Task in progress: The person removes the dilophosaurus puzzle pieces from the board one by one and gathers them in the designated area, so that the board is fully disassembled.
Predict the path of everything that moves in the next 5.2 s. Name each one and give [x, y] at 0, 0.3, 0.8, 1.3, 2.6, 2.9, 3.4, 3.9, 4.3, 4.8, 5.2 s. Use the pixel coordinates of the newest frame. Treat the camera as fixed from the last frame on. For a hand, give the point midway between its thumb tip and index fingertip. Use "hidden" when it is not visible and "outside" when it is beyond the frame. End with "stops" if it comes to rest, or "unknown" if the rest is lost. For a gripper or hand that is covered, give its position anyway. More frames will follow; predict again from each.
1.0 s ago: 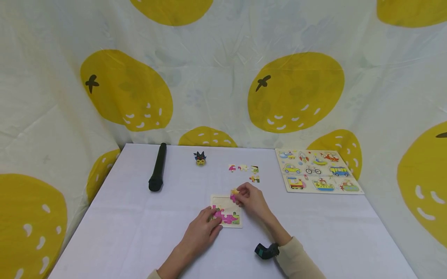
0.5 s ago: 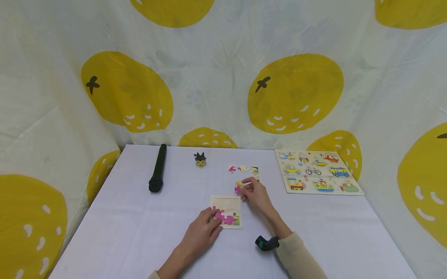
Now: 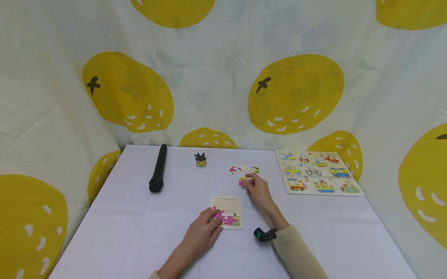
right hand: [249, 180] [250, 178] [250, 180] [248, 181] [235, 189] [229, 197] [222, 208] stops

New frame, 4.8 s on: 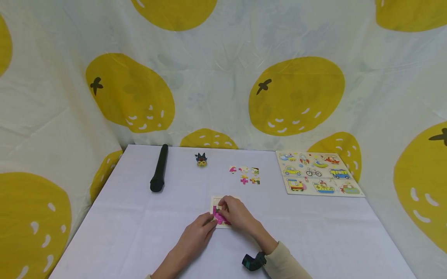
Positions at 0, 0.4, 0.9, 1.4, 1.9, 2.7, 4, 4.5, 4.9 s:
pink and cream edge puzzle piece: [216, 210] [216, 209] [216, 209] [218, 203] [224, 192] [232, 180] stops
right hand: [223, 210] [223, 210] [224, 208] [226, 202] [231, 191] [239, 179] [239, 179] [239, 183] [238, 192]

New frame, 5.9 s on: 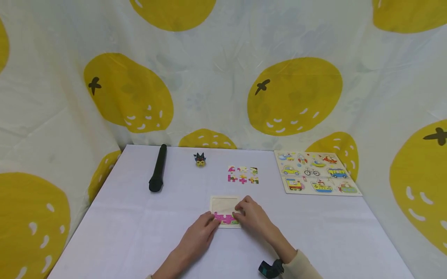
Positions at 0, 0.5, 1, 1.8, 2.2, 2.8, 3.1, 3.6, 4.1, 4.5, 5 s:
mostly green corner puzzle piece: [235, 222] [235, 218] [236, 218] [235, 217] [236, 217] [239, 209] [246, 203] [253, 195] [255, 190] stops
right hand: [239, 215] [238, 223] [239, 222] [238, 218] [238, 219] [245, 210] [252, 202] [260, 194] [263, 189] stops

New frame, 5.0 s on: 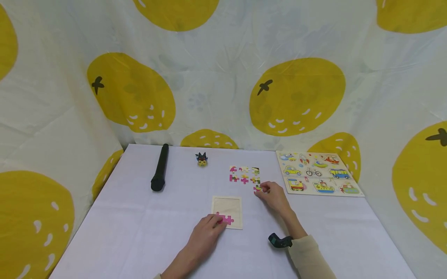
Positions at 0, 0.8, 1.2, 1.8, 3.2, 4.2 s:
mostly pink puzzle piece: [229, 220] [229, 220] [229, 220] [227, 220] [227, 217] [241, 194]
right hand: [263, 191] [249, 196] [240, 204] [232, 219] [233, 216] [249, 192]

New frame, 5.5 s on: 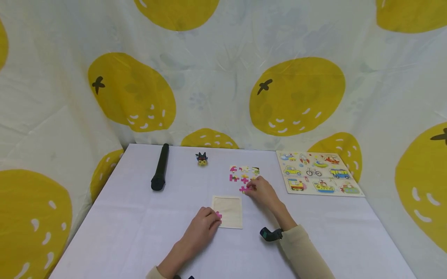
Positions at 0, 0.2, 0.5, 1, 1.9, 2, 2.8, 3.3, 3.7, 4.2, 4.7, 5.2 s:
pink and green corner puzzle piece: [219, 216] [219, 216] [219, 216] [219, 216] [217, 218] [217, 218] [218, 218] [222, 210] [229, 197] [234, 188] stops
right hand: [250, 191] [251, 191] [247, 192] [232, 204] [222, 219] [223, 219] [220, 216] [227, 206] [234, 193] [239, 184] [238, 185] [236, 190]

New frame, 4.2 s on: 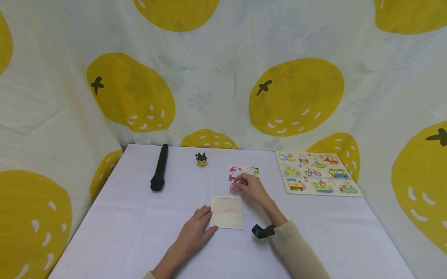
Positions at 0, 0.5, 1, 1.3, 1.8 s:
left hand: [218, 221] [218, 221] [218, 221] [218, 221] [216, 212]

